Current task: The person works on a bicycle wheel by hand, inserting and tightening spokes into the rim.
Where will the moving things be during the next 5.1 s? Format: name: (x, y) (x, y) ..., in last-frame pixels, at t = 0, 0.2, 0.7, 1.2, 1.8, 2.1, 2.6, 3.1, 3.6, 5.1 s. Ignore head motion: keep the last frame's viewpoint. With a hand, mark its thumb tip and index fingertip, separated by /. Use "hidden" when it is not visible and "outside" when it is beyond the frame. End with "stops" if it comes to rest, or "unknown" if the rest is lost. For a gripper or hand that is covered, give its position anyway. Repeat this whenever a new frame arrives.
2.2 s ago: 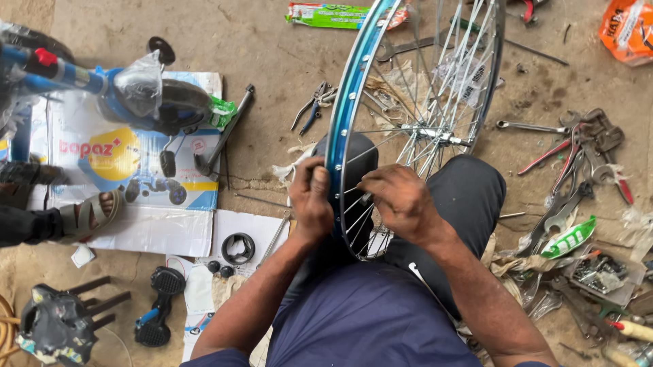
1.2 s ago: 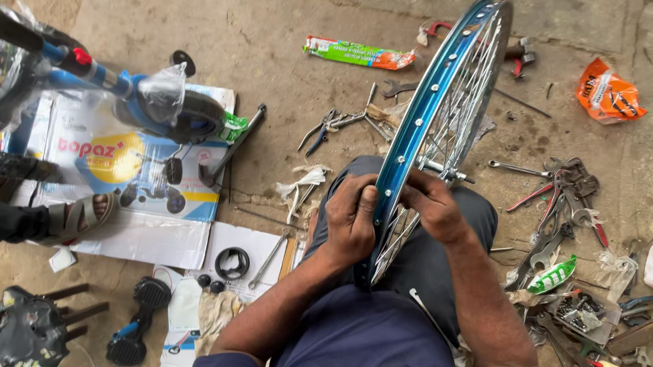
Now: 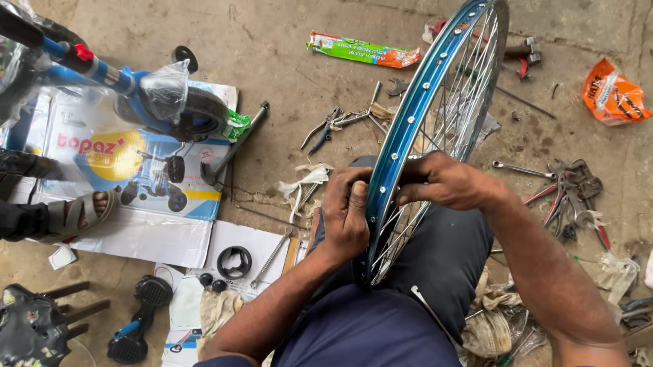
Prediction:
blue-rimmed spoked bicycle wheel: (434, 138) (435, 141) (439, 148) (449, 147) (441, 144) (438, 146) (435, 149) (430, 155) (429, 150) (438, 153)
small metal clamp tool with bolt: hidden (389, 195) (367, 186) (372, 188) (369, 181) (369, 183) (372, 178) (425, 168) (363, 168) (366, 173)
left hand: (361, 181)/(370, 171) (355, 179)/(363, 169) (354, 179)/(352, 166) (354, 182)/(349, 172) (337, 175)/(346, 168) (338, 176)/(347, 170) (348, 193)/(346, 182) (354, 164)/(356, 166) (349, 161)/(351, 162) (349, 167)/(346, 158)
right hand: (401, 199)/(388, 187) (380, 183)/(388, 175) (377, 193)/(355, 184) (359, 184)/(381, 184) (367, 183)/(355, 172) (366, 194)/(366, 172) (362, 182)/(375, 180) (408, 158)/(419, 153) (361, 158)/(351, 150) (353, 169)/(379, 172)

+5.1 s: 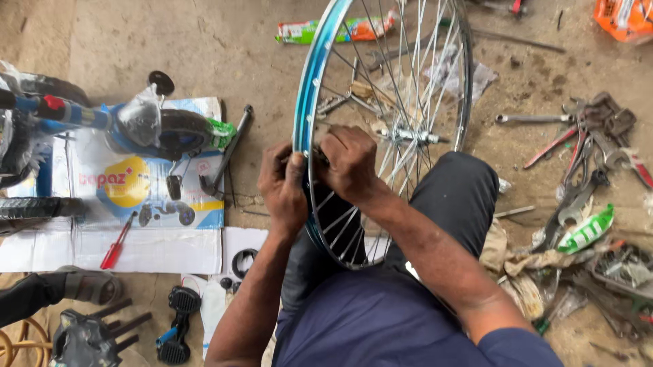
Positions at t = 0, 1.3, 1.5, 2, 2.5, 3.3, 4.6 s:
left hand: (298, 154)/(298, 146) (295, 150)/(294, 142) (293, 150)/(295, 144) (292, 148)/(294, 146) (296, 149)/(303, 143) (296, 147)/(296, 137) (293, 140)/(298, 129)
right hand: (306, 155)/(328, 152) (323, 157)/(329, 147) (320, 148)/(310, 134) (319, 155)/(315, 133) (322, 154)/(332, 148) (308, 151)/(324, 150) (309, 140)/(320, 145)

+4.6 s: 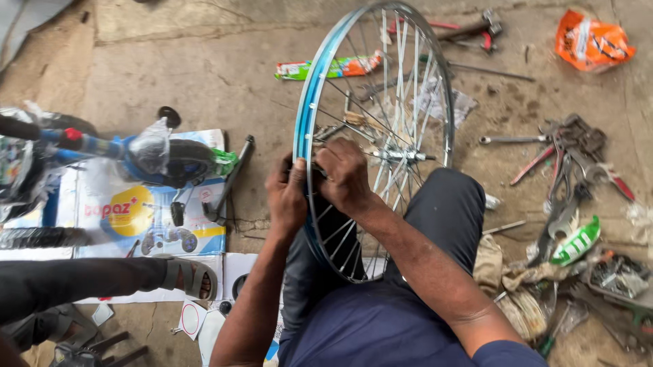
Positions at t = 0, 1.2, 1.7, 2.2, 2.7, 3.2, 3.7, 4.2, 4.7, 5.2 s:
blue-rimmed spoked bicycle wheel: (374, 145) (380, 161) (379, 134) (386, 135) (384, 128) (378, 127) (377, 134) stops
bent metal wrench: (415, 282) (415, 282) (415, 282) (441, 264) (366, 144) (351, 143) (341, 190) (358, 169) (348, 177) (335, 182)
small metal clamp tool with bolt: (317, 170) (320, 170) (320, 161) (322, 165) (325, 163) (331, 163) (324, 166) stops
left hand: (300, 161)/(303, 152) (304, 164)/(310, 153) (304, 156)/(313, 158) (306, 158)/(319, 162) (307, 155)/(316, 152) (313, 156)/(321, 154) (308, 157)/(332, 151) (311, 155)/(326, 149) (312, 159)/(323, 152) (306, 156)/(326, 163)
right hand: (313, 162)/(323, 165) (314, 161)/(323, 162) (433, 279)/(438, 257) (446, 290)/(445, 275) (368, 161)/(360, 153) (365, 153)/(355, 153) (339, 210)/(331, 204) (379, 189)/(373, 178) (358, 198)/(353, 189) (336, 202)/(331, 191)

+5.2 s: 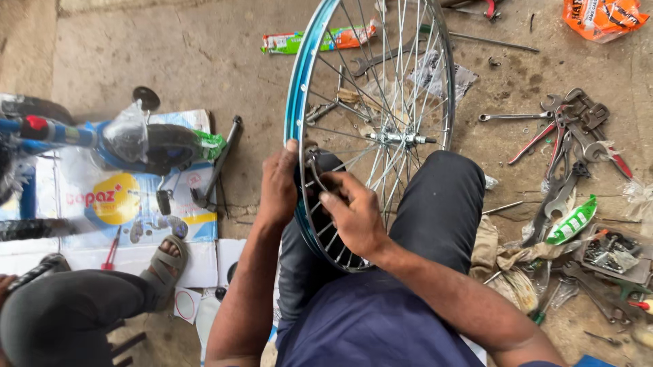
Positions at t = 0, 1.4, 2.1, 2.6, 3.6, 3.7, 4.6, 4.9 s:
bent metal wrench: (322, 187) (319, 123) (324, 140) (335, 155) (353, 182) (355, 182) (326, 177) (343, 183)
left hand: (291, 147)/(313, 153) (297, 144)/(309, 158) (297, 146)/(309, 154) (300, 151)/(308, 157) (295, 154)/(303, 152) (294, 153)/(302, 151) (298, 154)/(299, 140) (302, 153)/(308, 145)
right hand: (325, 196)/(320, 183) (330, 105)/(339, 115) (330, 127)/(345, 128) (352, 161)/(344, 153) (360, 197)/(363, 188) (357, 192)/(353, 178) (329, 194)/(322, 183) (349, 200)/(344, 183)

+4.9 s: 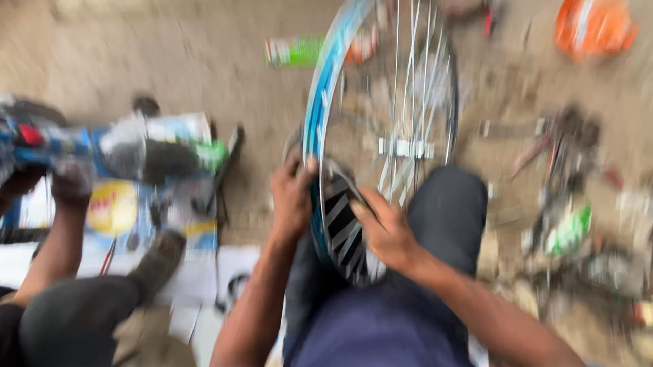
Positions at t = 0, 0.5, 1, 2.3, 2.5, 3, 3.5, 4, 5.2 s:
bent metal wrench: (353, 191) (345, 180) (338, 190) (338, 138) (333, 149) (350, 182) (340, 196) (346, 187) (355, 172)
left hand: (315, 160)/(319, 152) (315, 160)/(321, 159) (308, 159)/(315, 155) (315, 153)/(321, 159) (317, 154)/(321, 159) (315, 154)/(326, 148) (316, 156)/(331, 156) (309, 152)/(328, 150) (312, 150)/(333, 157)
right hand: (359, 207)/(353, 191) (364, 187)/(359, 176) (329, 205)/(327, 186) (360, 130)/(334, 138) (369, 135)/(352, 139) (358, 192)/(349, 170) (340, 207)/(338, 185) (377, 187)/(363, 178) (386, 173)/(383, 173)

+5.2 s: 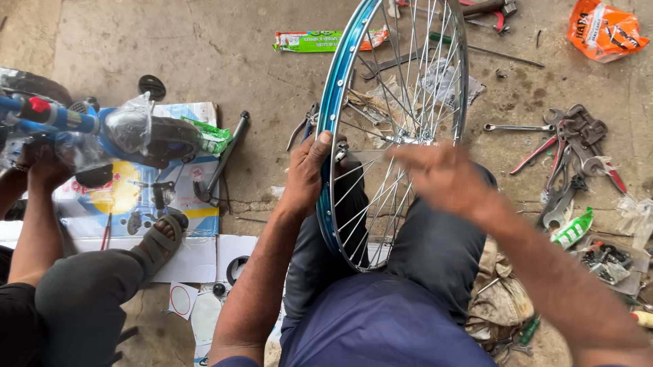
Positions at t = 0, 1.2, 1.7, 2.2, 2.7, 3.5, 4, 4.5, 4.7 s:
bent metal wrench: (373, 154) (338, 120) (420, 97) (452, 262) stops
small metal clamp tool with bolt: (341, 151) (337, 149) (339, 155) (337, 158) (326, 156) (326, 155) (330, 155) (337, 150) (337, 152)
left hand: (325, 134)/(344, 143) (323, 132)/(335, 149) (324, 139)/(336, 154) (320, 142)/(342, 152) (307, 140)/(321, 146) (304, 141)/(314, 146) (306, 143)/(311, 147) (322, 144)/(336, 140) (323, 144)/(333, 143)
right hand: (398, 162)/(393, 163) (351, 108)/(363, 113) (416, 112)/(418, 110) (434, 260)/(437, 245) (338, 150)/(330, 136) (326, 147)/(316, 139) (334, 156)/(337, 143) (393, 203)/(421, 208) (440, 289)/(455, 277)

